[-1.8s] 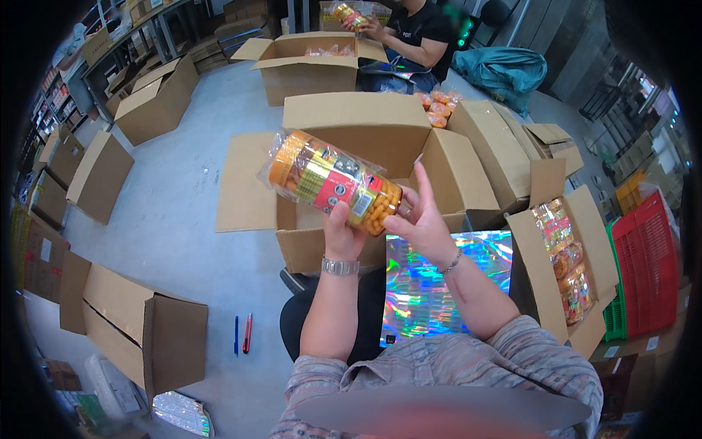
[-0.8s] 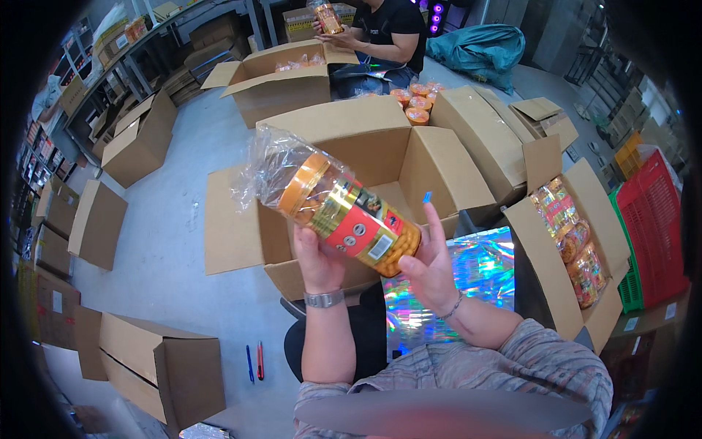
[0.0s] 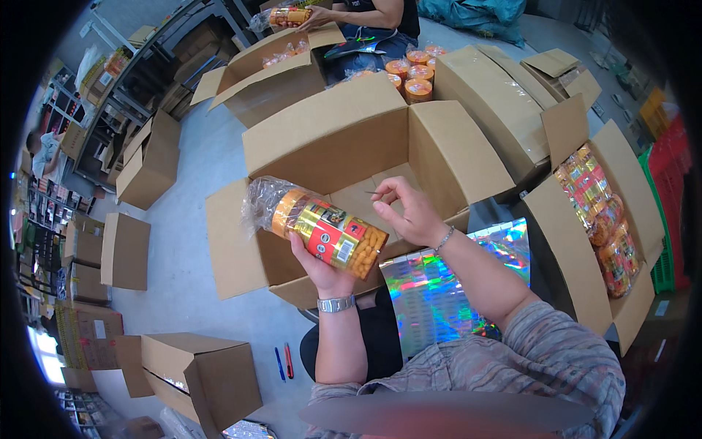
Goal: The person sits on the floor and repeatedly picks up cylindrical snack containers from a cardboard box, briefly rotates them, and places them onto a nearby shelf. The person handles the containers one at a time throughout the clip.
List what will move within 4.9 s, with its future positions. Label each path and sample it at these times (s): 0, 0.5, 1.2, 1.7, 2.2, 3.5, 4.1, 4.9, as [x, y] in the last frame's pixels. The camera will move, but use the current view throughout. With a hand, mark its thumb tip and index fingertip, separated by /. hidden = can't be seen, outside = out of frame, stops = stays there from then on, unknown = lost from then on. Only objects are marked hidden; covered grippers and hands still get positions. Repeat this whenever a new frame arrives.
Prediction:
wrapped jar with orange lid: [329, 233] [337, 234] [340, 234] [347, 234] [347, 234] [347, 238] [335, 244] [619, 249]
small holographic sticker: [372, 193] [385, 175] [381, 177] [385, 178] [381, 210] hidden hidden hidden
left hand: [286, 238]/[312, 209] [298, 234]/[321, 210] [302, 231]/[324, 210] [312, 229]/[338, 210] [314, 228]/[339, 212] [307, 234]/[339, 212] [342, 280]/[338, 233] [419, 277]/[396, 220]
right hand: [377, 208]/[381, 190] [388, 190]/[391, 178] [388, 190]/[387, 177] [389, 190]/[390, 181] [387, 208]/[389, 208] [378, 218]/[386, 214] [404, 277]/[365, 237] [636, 277]/[639, 266]

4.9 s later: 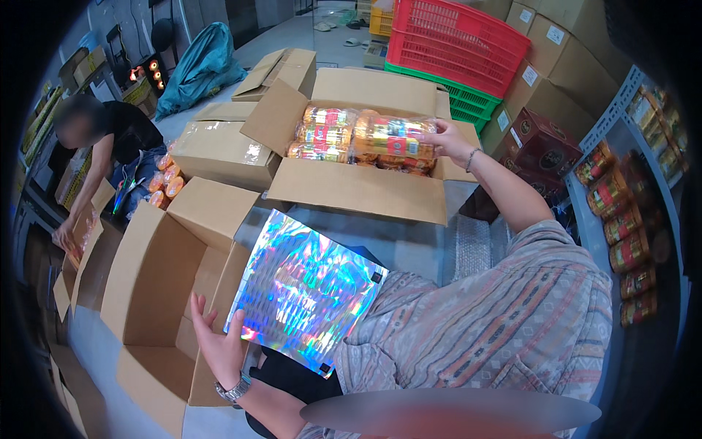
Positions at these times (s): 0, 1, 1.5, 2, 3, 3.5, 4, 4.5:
wrapped jar with orange lid: [395, 139] [408, 150] hidden hidden hidden hidden hidden hidden
cardboard box of jars: [364, 145] [364, 150] [345, 144] [354, 144] stops
left hand: [239, 313]/[194, 293] [223, 315]/[188, 298] [230, 314]/[194, 300] [228, 314]/[195, 301] [225, 316]/[206, 311] [226, 320]/[206, 314] stops
right hand: [415, 138]/[417, 129] [456, 127]/[464, 132] [374, 210]/[360, 169] [373, 136]/[378, 100] [337, 156]/[326, 149] [294, 134]/[261, 134] [266, 139]/[242, 139] [246, 136]/[232, 133]

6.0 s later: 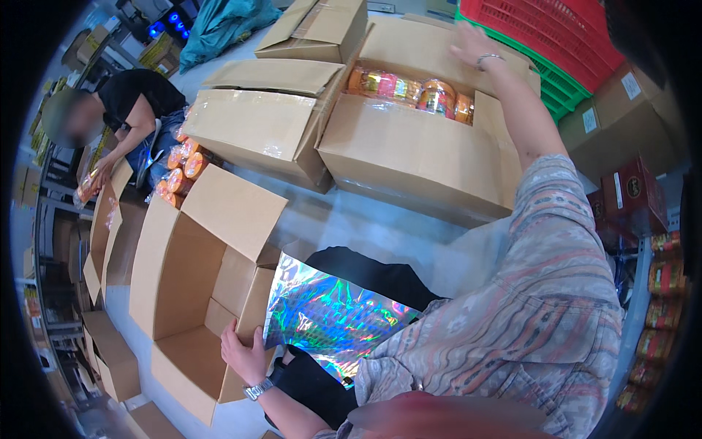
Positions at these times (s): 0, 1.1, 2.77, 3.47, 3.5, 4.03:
empty cardboard box: [205, 288] [205, 288] [190, 349] [147, 393] stops
cardboard box of jars: [417, 123] [411, 120] [438, 116] [419, 101] stops
left hand: [258, 331]/[234, 321] [261, 332]/[238, 323] [231, 391]/[222, 396] [218, 395]/[197, 399] [228, 397]/[207, 401] [343, 436]/outside
right hand: [448, 50]/[458, 27] [370, 49]/[379, 26] [395, 91]/[396, 66] [400, 83]/[398, 61] [399, 83]/[397, 61] [295, 160]/[271, 134]

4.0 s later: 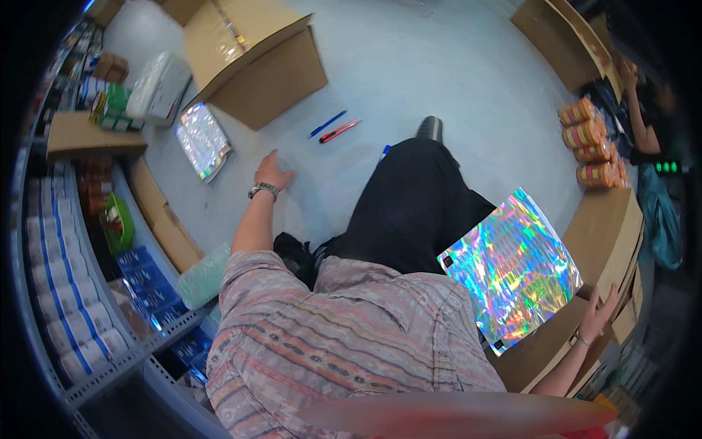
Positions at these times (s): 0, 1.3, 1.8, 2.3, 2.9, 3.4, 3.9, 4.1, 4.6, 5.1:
holographic sticker sheet: [511, 270] hidden hidden [431, 87] [294, 152] [328, 116] [285, 104] [327, 127] [446, 76] [436, 89]
cardboard box of jars: [252, 55] [252, 55] [252, 55] [252, 55] [252, 55] [252, 55] [252, 55] [249, 45] [254, 52] [257, 79]
small black bag: [296, 257] [304, 267] [337, 295] [381, 329] [435, 364] hidden hidden hidden hidden hidden
left hand: [296, 172]/[276, 149] [285, 250]/[280, 248] [336, 277]/[316, 271] [378, 326]/[362, 327] [370, 352]/[353, 352] outside outside [143, 332]/[129, 316] [257, 70]/[238, 61] [240, 82]/[206, 72]

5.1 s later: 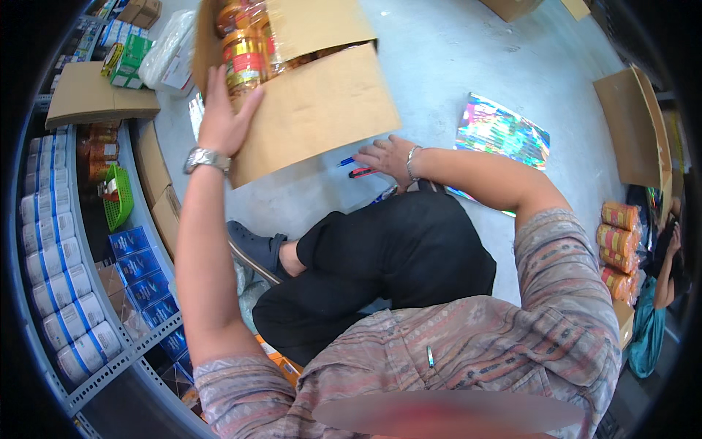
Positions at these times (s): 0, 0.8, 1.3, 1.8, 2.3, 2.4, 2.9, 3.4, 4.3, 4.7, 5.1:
cardboard box of jars: [291, 71] [316, 52] [290, 41] [289, 34] [285, 29] [285, 28] [307, 60] [312, 56] [310, 54] [325, 95] [325, 106]
blue pens and red cutter: [364, 172] [247, 200] [230, 203] stops
left hand: [262, 92]/[221, 66] [287, 84]/[238, 59] [280, 97]/[203, 59] [263, 118]/[227, 106] [265, 127]/[230, 101] [265, 128]/[233, 105] [375, 183]/[349, 148] [394, 226]/[393, 160] [301, 144]/[275, 119] [397, 195]/[377, 184] [280, 238]/[213, 176]
right hand: [396, 188]/[360, 158] [265, 192]/[257, 191] [294, 185]/[271, 181] [424, 8]/outside [363, 29]/[371, 28] [366, 35]/[367, 37] [418, 25]/[419, 21] [395, 103]/[408, 47] [384, 147]/[383, 133] [473, 150]/[479, 135] [460, 150]/[477, 57]

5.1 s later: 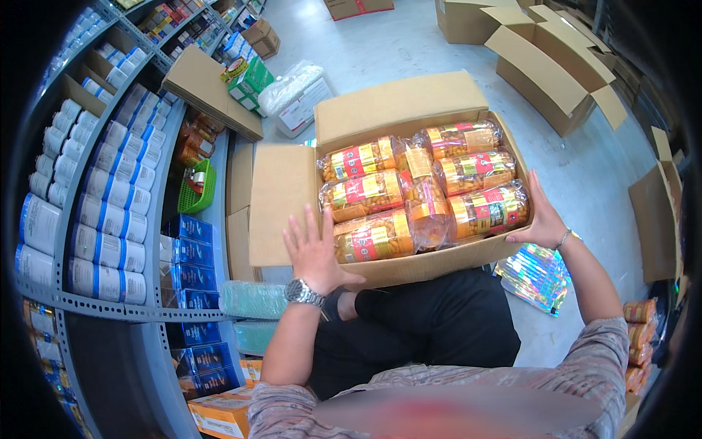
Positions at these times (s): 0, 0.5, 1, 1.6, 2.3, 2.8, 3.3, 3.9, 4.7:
holographic sticker sheet: [534, 274] [534, 274] [534, 274] [532, 275] [525, 289] [619, 420] [467, 417] [442, 389] [448, 376]
cardboard box of jars: [419, 189] [419, 190] [422, 196] [421, 206] stops
left hand: [355, 278]/[323, 210] [365, 268]/[325, 234] [373, 287]/[346, 270] [347, 311]/[307, 285] [397, 334]/[368, 306] [478, 380]/[473, 353] [394, 359]/[390, 344] [381, 334]/[374, 322] [438, 322]/[435, 320]
right hand: [508, 241]/[531, 170] [499, 222]/[517, 160] [508, 218]/[524, 174] [535, 278]/[556, 244] [566, 273]/[571, 278] unknown

